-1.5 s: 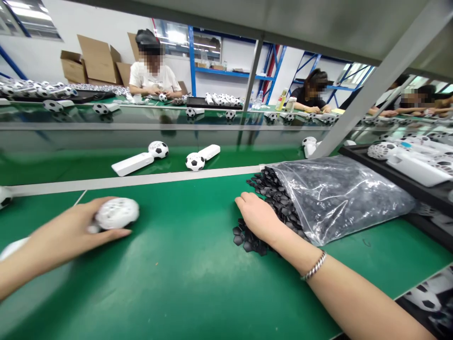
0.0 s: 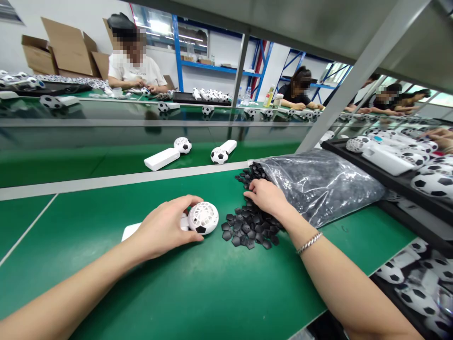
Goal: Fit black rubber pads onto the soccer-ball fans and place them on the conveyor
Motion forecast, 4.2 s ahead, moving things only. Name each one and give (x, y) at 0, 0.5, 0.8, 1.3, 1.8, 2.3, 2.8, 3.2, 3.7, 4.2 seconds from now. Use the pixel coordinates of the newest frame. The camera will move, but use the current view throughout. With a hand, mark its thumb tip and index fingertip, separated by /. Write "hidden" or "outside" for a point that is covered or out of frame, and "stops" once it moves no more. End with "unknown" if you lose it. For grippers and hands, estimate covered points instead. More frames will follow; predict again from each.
white soccer-ball handheld fan: (190, 221) (186, 210) (185, 210) (183, 209) (189, 208) (192, 208) (190, 209) (191, 206) (195, 212) (195, 211)
left hand: (202, 233)/(202, 205) (178, 213)/(203, 198) (192, 229)/(204, 198) (204, 227)/(204, 201) (200, 233)/(207, 202) (207, 239)/(209, 210) (204, 235)/(208, 210) (191, 232)/(204, 206) (188, 237)/(206, 209) (202, 228)/(206, 210)
right hand: (246, 192)/(249, 191) (230, 200)/(228, 200) (210, 220)/(205, 223) (204, 219)/(203, 202) (228, 221)/(230, 217) (208, 228)/(209, 231) (215, 227)/(219, 221) (220, 224)/(219, 224) (212, 222)/(207, 225) (202, 222)/(208, 214)

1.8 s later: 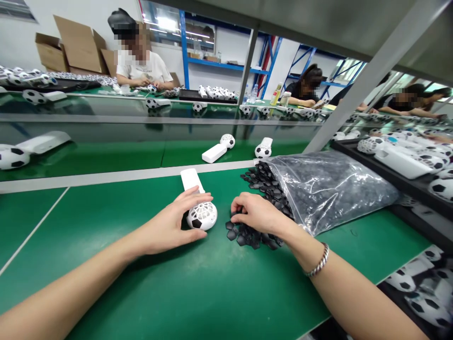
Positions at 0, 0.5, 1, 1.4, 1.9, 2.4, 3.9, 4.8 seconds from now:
white soccer-ball handheld fan: (198, 205) (201, 206) (200, 206) (202, 204) (207, 210) (207, 209) (281, 147) (281, 147)
white soccer-ball handheld fan: hidden hidden hidden outside outside outside (171, 243) (189, 216)
left hand: (206, 231)/(214, 200) (213, 237)/(215, 208) (210, 233)/(215, 208) (197, 230)/(210, 204) (194, 234)/(212, 207) (208, 226)/(212, 208) (211, 234)/(209, 201) (197, 225)/(203, 198)
right hand: (233, 220)/(236, 216) (215, 226)/(215, 229) (221, 226)/(225, 220) (226, 223)/(225, 222) (219, 220)/(213, 223) (208, 220)/(214, 212) (221, 215)/(218, 217) (228, 215)/(230, 210)

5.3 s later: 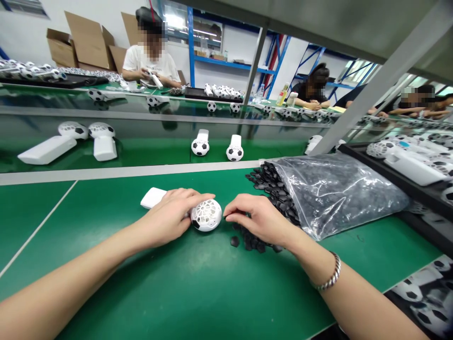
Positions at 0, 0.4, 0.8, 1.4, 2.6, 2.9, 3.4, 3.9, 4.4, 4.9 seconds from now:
white soccer-ball handheld fan: (196, 211) (196, 210) (189, 211) (185, 209) (198, 211) (206, 208) (203, 210) (204, 210) (202, 209) (207, 208)
left hand: (187, 215)/(214, 198) (201, 230)/(214, 197) (211, 230)/(214, 198) (215, 229)/(213, 198) (212, 232)/(211, 200) (209, 234)/(217, 203) (205, 236)/(217, 206) (213, 237)/(220, 207) (213, 230)/(218, 208) (205, 233)/(211, 203)
right hand: (229, 217)/(226, 218) (226, 221)/(223, 222) (224, 222)/(218, 222) (221, 223)/(216, 223) (239, 226)/(240, 222) (234, 216)/(233, 215) (226, 218)/(215, 214) (221, 225)/(220, 223) (212, 225)/(224, 216) (233, 246)/(234, 240)

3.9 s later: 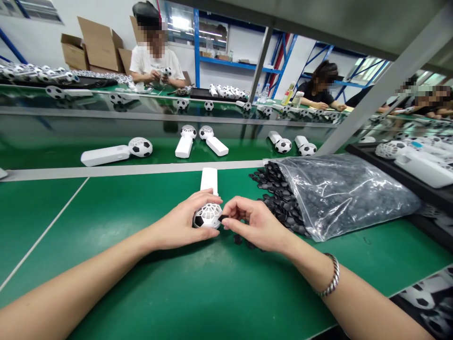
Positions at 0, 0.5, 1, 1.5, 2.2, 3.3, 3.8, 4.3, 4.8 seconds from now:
white soccer-ball handheld fan: (209, 204) (209, 203) (211, 204) (215, 208) (215, 206) (217, 207) (215, 208) (215, 209) (177, 197)
left hand: (217, 233)/(223, 205) (216, 227)/(222, 206) (208, 229)/(215, 201) (200, 230)/(216, 205) (214, 225)/(214, 204) (211, 225)/(216, 205) (211, 224)/(215, 204) (211, 225)/(216, 204) (162, 183)/(170, 178)
right hand: (225, 222)/(224, 220) (216, 221)/(228, 213) (236, 244)/(237, 238) (230, 216)/(219, 213) (216, 221)/(216, 222) (216, 221)/(220, 222) (214, 219)/(220, 219) (213, 219)/(219, 219) (212, 199)/(207, 182)

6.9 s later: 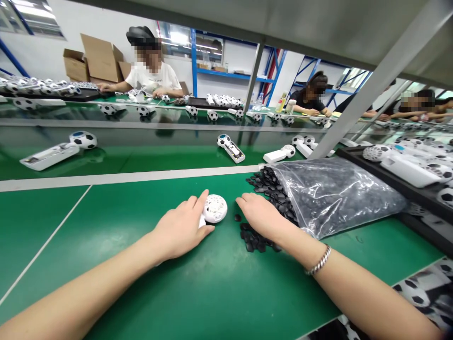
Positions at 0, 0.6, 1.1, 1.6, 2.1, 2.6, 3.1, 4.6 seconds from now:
white soccer-ball handheld fan: (205, 216) (202, 217) (205, 220) (205, 211) (203, 210) (205, 210) (208, 207) (211, 204)
left hand: (211, 223)/(207, 191) (222, 221)/(216, 194) (219, 224)/(217, 199) (199, 213)/(222, 201) (224, 233)/(220, 200) (224, 224)/(221, 205) (219, 231)/(222, 204) (219, 231)/(225, 210)
right hand: (245, 208)/(243, 211) (222, 218)/(223, 219) (227, 214)/(231, 206) (236, 218)/(237, 215) (226, 226)/(215, 227) (220, 222)/(215, 205) (257, 203)/(259, 202) (224, 225)/(223, 225)

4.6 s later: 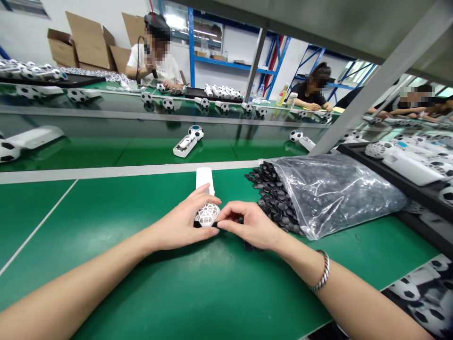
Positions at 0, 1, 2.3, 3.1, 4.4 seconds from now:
white soccer-ball handheld fan: (206, 201) (206, 201) (213, 209) (202, 210) (212, 144)
left hand: (215, 230)/(221, 207) (219, 230)/(215, 201) (203, 235)/(215, 208) (207, 231)/(209, 206) unknown
right hand: (220, 224)/(219, 224) (225, 222)/(225, 219) (215, 226)/(213, 229) (218, 222)/(218, 204) (256, 252)/(246, 221)

